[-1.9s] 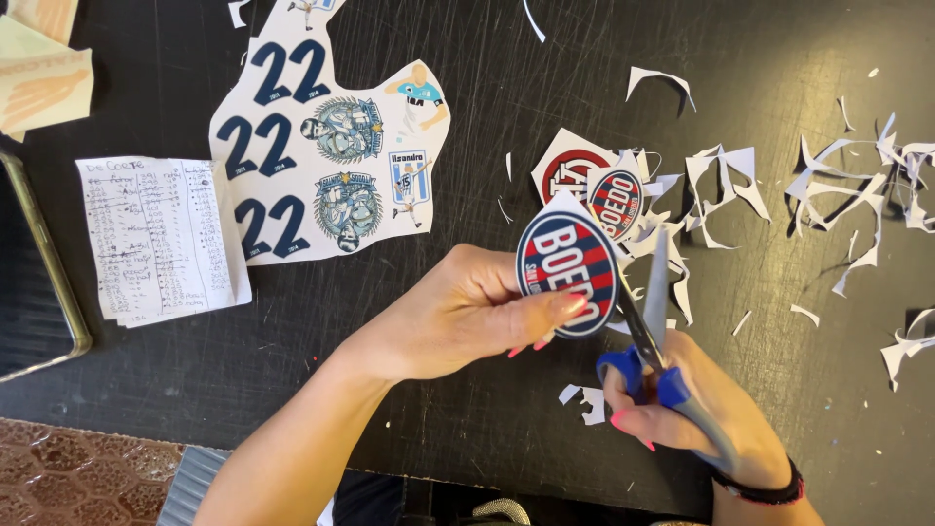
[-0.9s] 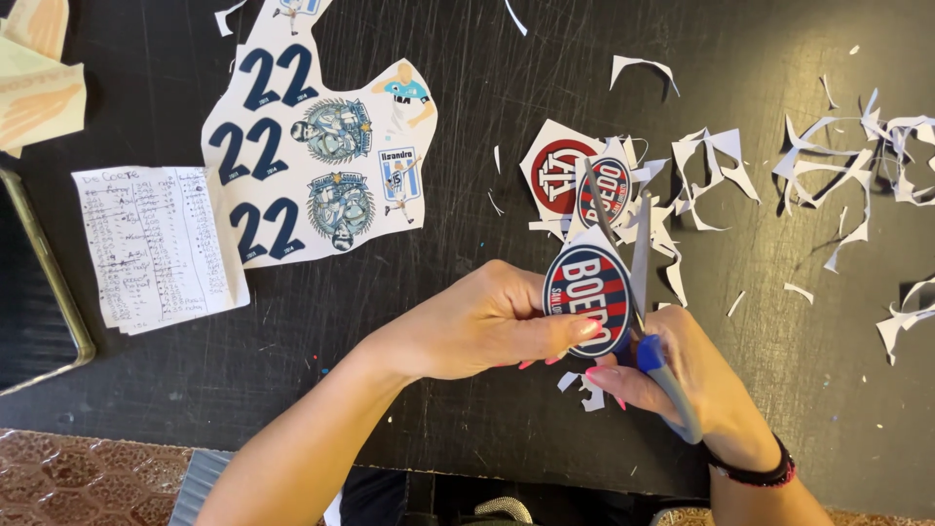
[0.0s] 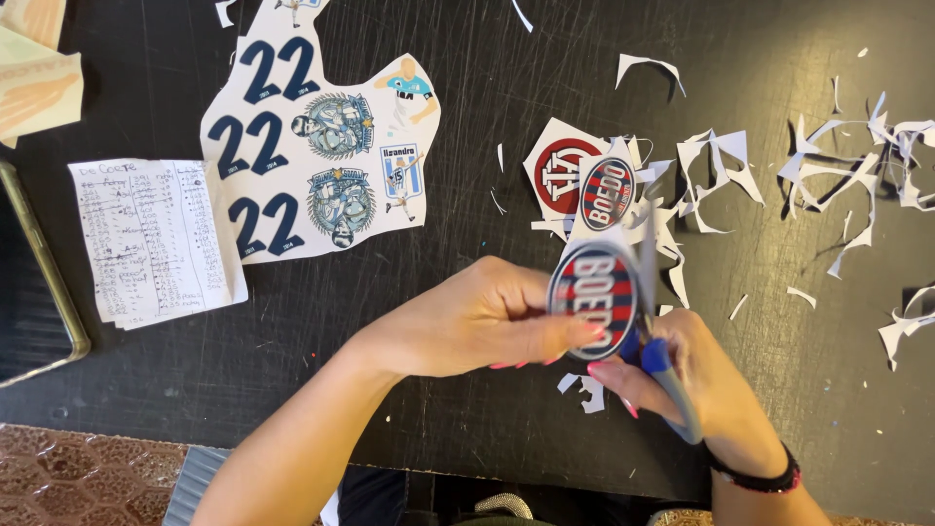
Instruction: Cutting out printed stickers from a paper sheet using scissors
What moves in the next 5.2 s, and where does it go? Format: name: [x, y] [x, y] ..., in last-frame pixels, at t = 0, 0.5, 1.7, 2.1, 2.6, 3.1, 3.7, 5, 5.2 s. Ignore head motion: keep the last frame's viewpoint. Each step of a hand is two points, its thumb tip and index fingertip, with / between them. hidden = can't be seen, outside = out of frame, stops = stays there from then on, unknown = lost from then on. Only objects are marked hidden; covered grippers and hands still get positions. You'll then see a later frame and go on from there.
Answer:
blue and gray scissors: [643, 327] [635, 310] [647, 313] stops
oval Boedo sticker: [593, 300] [610, 258] [622, 285] [623, 287] [619, 286] [613, 287] [614, 283] [622, 292] [617, 294]
left hand: [589, 335]/[551, 360] [595, 271]/[574, 317] [602, 299]/[572, 343] [604, 301]/[576, 344] [602, 300]/[584, 345] [594, 301]/[572, 344] [596, 296]/[583, 342] [601, 308]/[571, 345] [596, 313]/[546, 340]
right hand: [588, 372]/[640, 404] [588, 374]/[556, 375] [572, 338]/[577, 363] [578, 343]/[586, 361] [579, 345]/[589, 370] [576, 343]/[590, 380] [581, 362]/[584, 371] [587, 347]/[592, 371] [580, 347]/[595, 378]

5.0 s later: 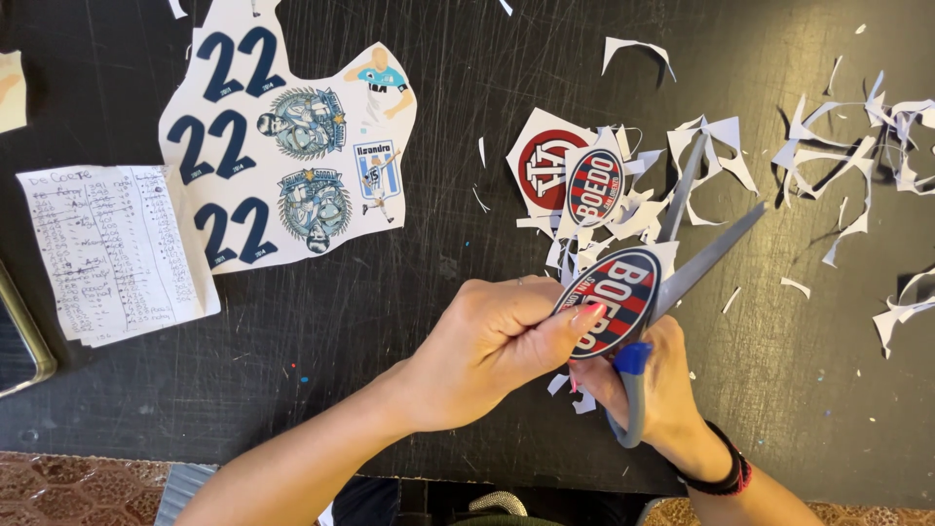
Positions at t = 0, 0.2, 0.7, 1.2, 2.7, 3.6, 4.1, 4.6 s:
blue and gray scissors: [643, 317] [641, 320] [637, 318] [633, 313] [623, 303] [616, 305] [609, 308] [593, 308]
oval Boedo sticker: [608, 302] [603, 306] [599, 303] [590, 295] [580, 267] [562, 259] [547, 256] [535, 252]
left hand: [585, 322]/[555, 358] [581, 327]/[529, 355] [576, 321]/[537, 355] [568, 312]/[524, 345] [547, 275]/[487, 311] [528, 257]/[483, 297] [512, 241]/[457, 287] [558, 254]/[553, 301]
right hand: [574, 354]/[581, 375] [567, 354]/[584, 383] [562, 349]/[584, 384] [563, 345]/[592, 387] [555, 340]/[590, 400] [552, 345]/[594, 404] [548, 352]/[598, 413] [542, 377]/[565, 408]

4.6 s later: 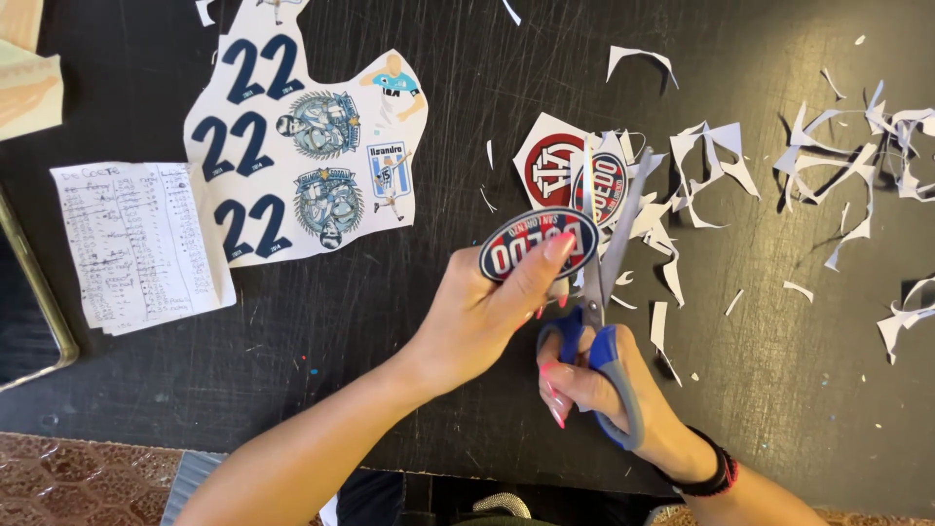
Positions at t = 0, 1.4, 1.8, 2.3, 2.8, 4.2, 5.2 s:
blue and gray scissors: [595, 302] [601, 309] [600, 312] [598, 314] [602, 297] [609, 303] [661, 274]
oval Boedo sticker: [539, 245] [543, 272] [540, 272] [534, 274] [546, 271] [554, 286] [562, 282]
left hand: [561, 247]/[556, 293] [572, 285]/[541, 328] [570, 287]/[537, 330] [562, 291]/[532, 328] [573, 300]/[545, 321] [553, 263]/[562, 265] [532, 264]/[521, 233]
right hand: [545, 367]/[567, 401] [544, 354]/[566, 384] [545, 354]/[567, 383] [542, 360]/[566, 390] [587, 367]/[567, 402] [556, 361]/[570, 389] [598, 304]/[622, 329]

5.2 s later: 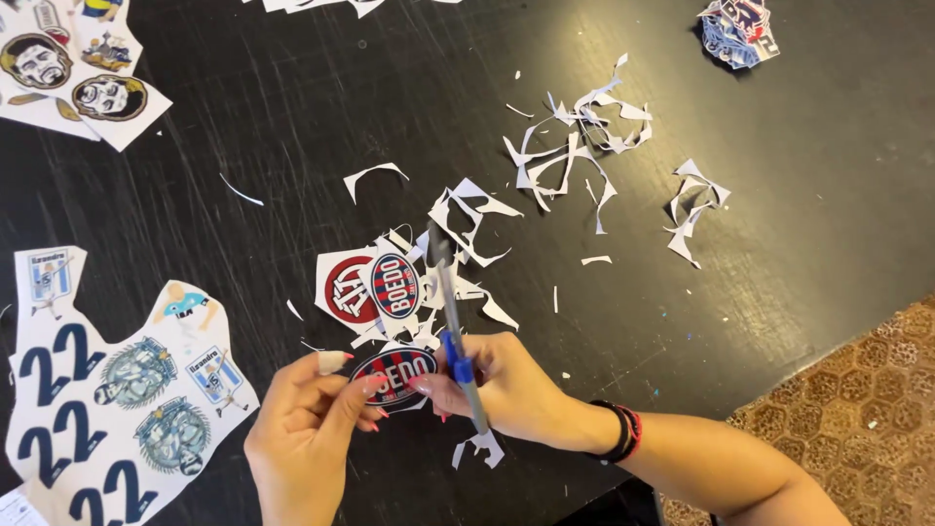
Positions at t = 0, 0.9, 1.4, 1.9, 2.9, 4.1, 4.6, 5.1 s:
blue and gray scissors: [453, 329] [630, 239] [577, 282] [505, 264] [441, 368] [430, 370] [425, 374] [424, 375]
oval Boedo sticker: [394, 377] [569, 300] stops
oval Boedo sticker: [394, 285] [394, 285] [367, 279] [338, 319] [341, 344] [330, 347] [321, 350] [310, 356]
left hand: [361, 379]/[340, 360] [430, 290]/[348, 271] [344, 286]/[328, 274] [322, 339]/[347, 375] [335, 386]/[363, 404] [320, 389]/[346, 414] [314, 395]/[351, 372] [294, 406]/[322, 420]
right hand: [417, 384]/[450, 390] [592, 291]/[603, 309] [511, 339]/[493, 325] [419, 292]/[436, 316] [396, 437]/[434, 468] [384, 431]/[437, 461] stops

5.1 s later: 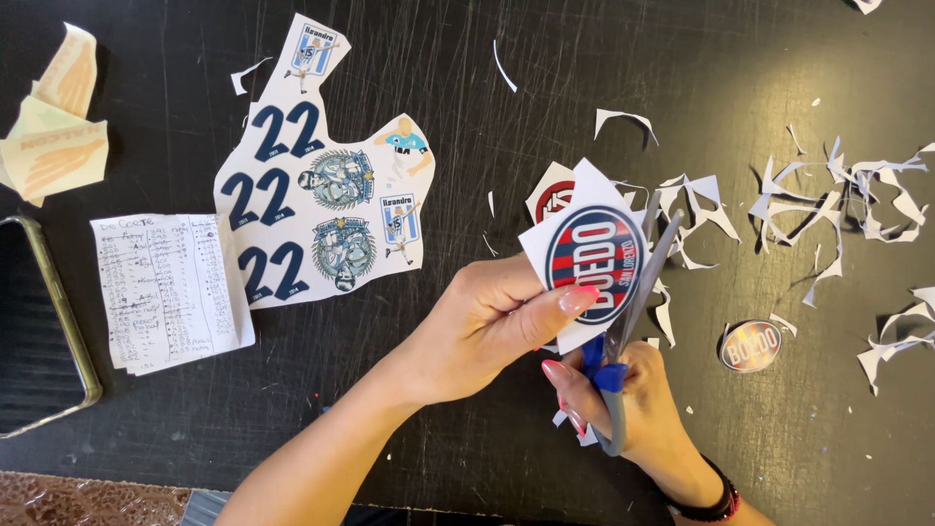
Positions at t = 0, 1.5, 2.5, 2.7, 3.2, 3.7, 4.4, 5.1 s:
blue and gray scissors: [612, 338] [622, 324] [622, 327] [621, 327] [620, 328] [619, 327] [625, 323] [631, 319]
oval Boedo sticker: [595, 266] [607, 282] [600, 285] [595, 287] [585, 288] [576, 289] [571, 276] [599, 282]
left hand: [577, 303]/[568, 328] [595, 296]/[558, 340] [586, 299]/[541, 348] [578, 299]/[535, 345] [570, 300]/[540, 342] [561, 300]/[511, 339] [555, 282]/[504, 328] [598, 296]/[579, 324]
right hand: [546, 364]/[570, 417] [557, 365]/[560, 387] [559, 362]/[577, 402] [555, 362]/[577, 403] [557, 364]/[587, 410] [562, 370]/[604, 417] [566, 364]/[625, 423] [569, 365]/[560, 373]

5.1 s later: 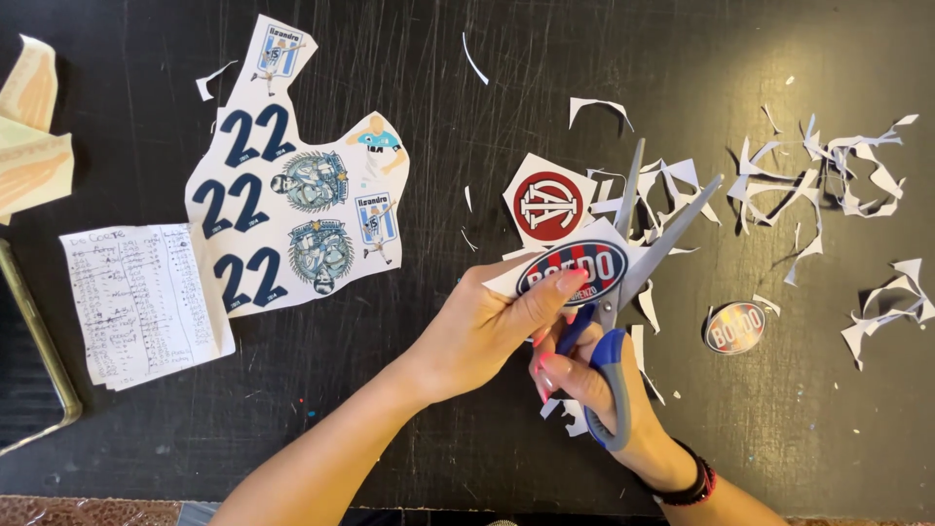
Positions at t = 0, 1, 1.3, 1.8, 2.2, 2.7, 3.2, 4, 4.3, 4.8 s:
blue and gray scissors: [609, 308] [615, 310] [614, 308] [609, 309] [605, 309] [596, 310] [588, 315] [578, 313] [583, 311] [592, 309]
oval Boedo sticker: [573, 273] [574, 275] [570, 266] [562, 258] [556, 254] [543, 247] [529, 244] [534, 225] [553, 251] [566, 246]
left hand: [572, 287]/[556, 316] [573, 285]/[574, 305] [565, 276]/[555, 313] [548, 267]/[532, 312] [540, 260]/[535, 298] [523, 244]/[511, 289] [507, 236]/[500, 282] [521, 253]/[529, 280] [561, 275]/[561, 304] [563, 268]/[560, 301]
right hand: [549, 357]/[543, 366] [554, 359]/[549, 360] [554, 360]/[559, 371] [547, 359]/[562, 385] [544, 356]/[568, 392] [539, 356]/[563, 378] [528, 360]/[568, 405] [519, 357]/[549, 390] [523, 361]/[539, 388] [535, 367]/[537, 380]

